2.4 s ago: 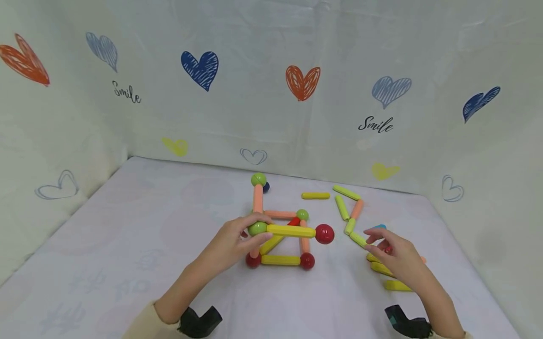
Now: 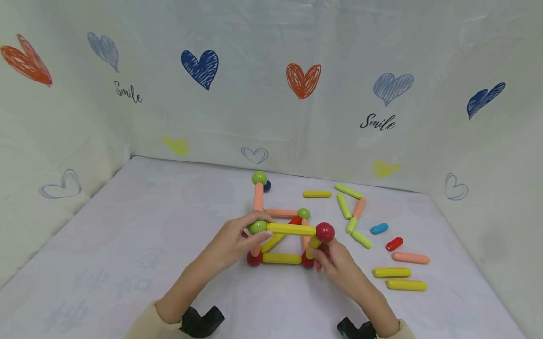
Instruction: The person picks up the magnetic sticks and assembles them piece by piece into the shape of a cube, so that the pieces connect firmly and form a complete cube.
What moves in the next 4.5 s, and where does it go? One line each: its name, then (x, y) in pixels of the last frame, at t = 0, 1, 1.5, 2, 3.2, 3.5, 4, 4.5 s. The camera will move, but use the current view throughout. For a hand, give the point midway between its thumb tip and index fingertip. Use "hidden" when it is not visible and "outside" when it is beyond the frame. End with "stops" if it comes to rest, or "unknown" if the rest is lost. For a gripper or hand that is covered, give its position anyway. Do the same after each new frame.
light green magnetic stick: (361, 239) (360, 238) (360, 237) (356, 239) (276, 247) (272, 243) stops
right hand: (307, 253) (332, 243) (358, 241) (357, 243) (275, 256) (271, 252) (274, 248) (314, 265)

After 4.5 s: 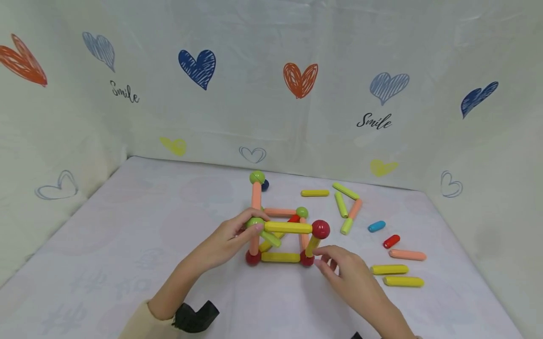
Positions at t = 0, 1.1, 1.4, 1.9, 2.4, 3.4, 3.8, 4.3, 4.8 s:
long yellow magnetic stick: (404, 282) (403, 284) (399, 284) (352, 276) (298, 262) (304, 260) (290, 253) (284, 248) (285, 245)
right hand: (312, 263) (403, 289) (398, 289) (350, 284) (297, 271) (297, 265) (286, 259) (279, 255) (279, 250)

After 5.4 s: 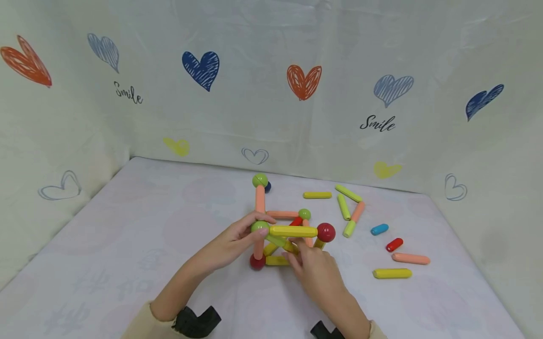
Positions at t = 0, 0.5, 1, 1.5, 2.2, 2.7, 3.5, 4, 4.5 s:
magnetic stick cube frame: (286, 231) (285, 231) (286, 232) (278, 232) (275, 232) (275, 233) (280, 229) (282, 224) (282, 221)
long yellow magnetic stick: (320, 245) (320, 245) (316, 251) (296, 267) (281, 269) (281, 269) (276, 263) (259, 245) (257, 240)
light green magnetic stick: (276, 240) (276, 240) (276, 241) (263, 233) (256, 229) (256, 228) hidden hidden hidden
long yellow magnetic stick: (290, 248) (297, 252) (297, 253) (278, 257) (267, 255) hidden hidden hidden hidden
left hand: (269, 229) (250, 235) (257, 259) (249, 239) (243, 241) (277, 277) (274, 265) (256, 246) (252, 240)
right hand: (285, 253) (319, 265) (307, 263) (288, 284) (300, 264) (313, 254) (316, 259) (305, 263) (304, 260)

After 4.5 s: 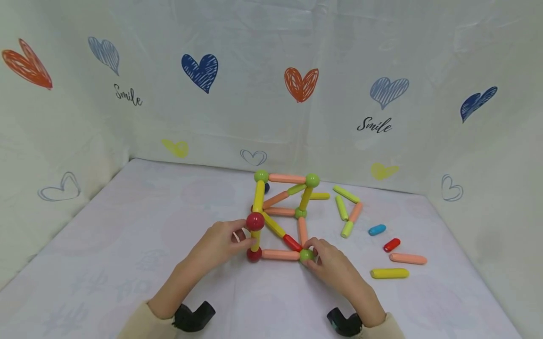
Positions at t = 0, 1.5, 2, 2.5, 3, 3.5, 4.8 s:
long yellow magnetic stick: (389, 273) (384, 267) (351, 234) (299, 222) (291, 222) stops
left hand: (250, 240) (257, 224) (258, 225) (259, 225) (260, 225) (236, 188) (261, 190)
right hand: (302, 260) (387, 274) (351, 239) (303, 229) (296, 230) stops

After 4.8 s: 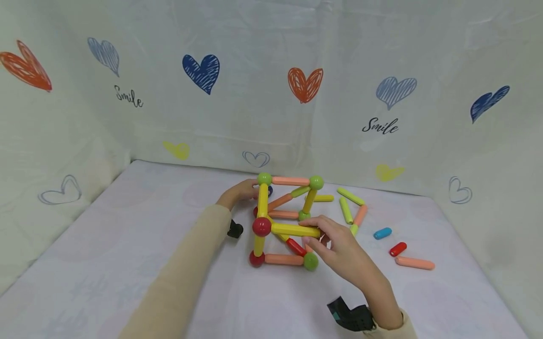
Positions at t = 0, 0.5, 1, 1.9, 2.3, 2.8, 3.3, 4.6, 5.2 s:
dark blue magnetic ball: (270, 191) (256, 187) (236, 220) (286, 285) (295, 280) (298, 277) (298, 277) (296, 275) (296, 265)
left hand: (263, 192) (255, 188) (235, 222) (288, 288) (300, 282) (294, 274) (263, 222) (274, 230) (274, 230)
right hand: (299, 236) (300, 236) (302, 236) (302, 235) (302, 236) (302, 236) (301, 235) (293, 274) (291, 271)

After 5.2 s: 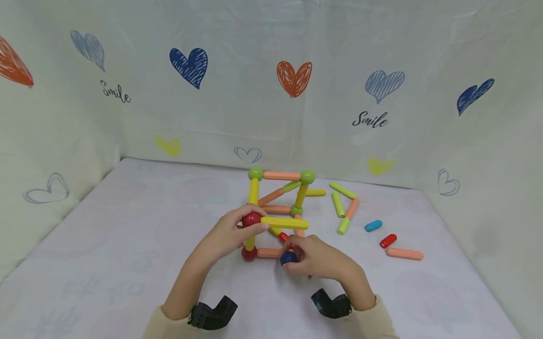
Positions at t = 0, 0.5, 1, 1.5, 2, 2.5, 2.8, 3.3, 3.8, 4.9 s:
dark blue magnetic ball: (288, 260) (325, 224) (318, 224) stops
long salmon pink magnetic stick: (351, 208) (351, 208) (351, 208) (351, 208) (351, 208) (352, 205) (357, 219) (356, 225) (347, 215) (306, 243)
right hand: (282, 265) (317, 227) (311, 226) (343, 214) (357, 216) (350, 221) (346, 226) (347, 228) (343, 217) (305, 239)

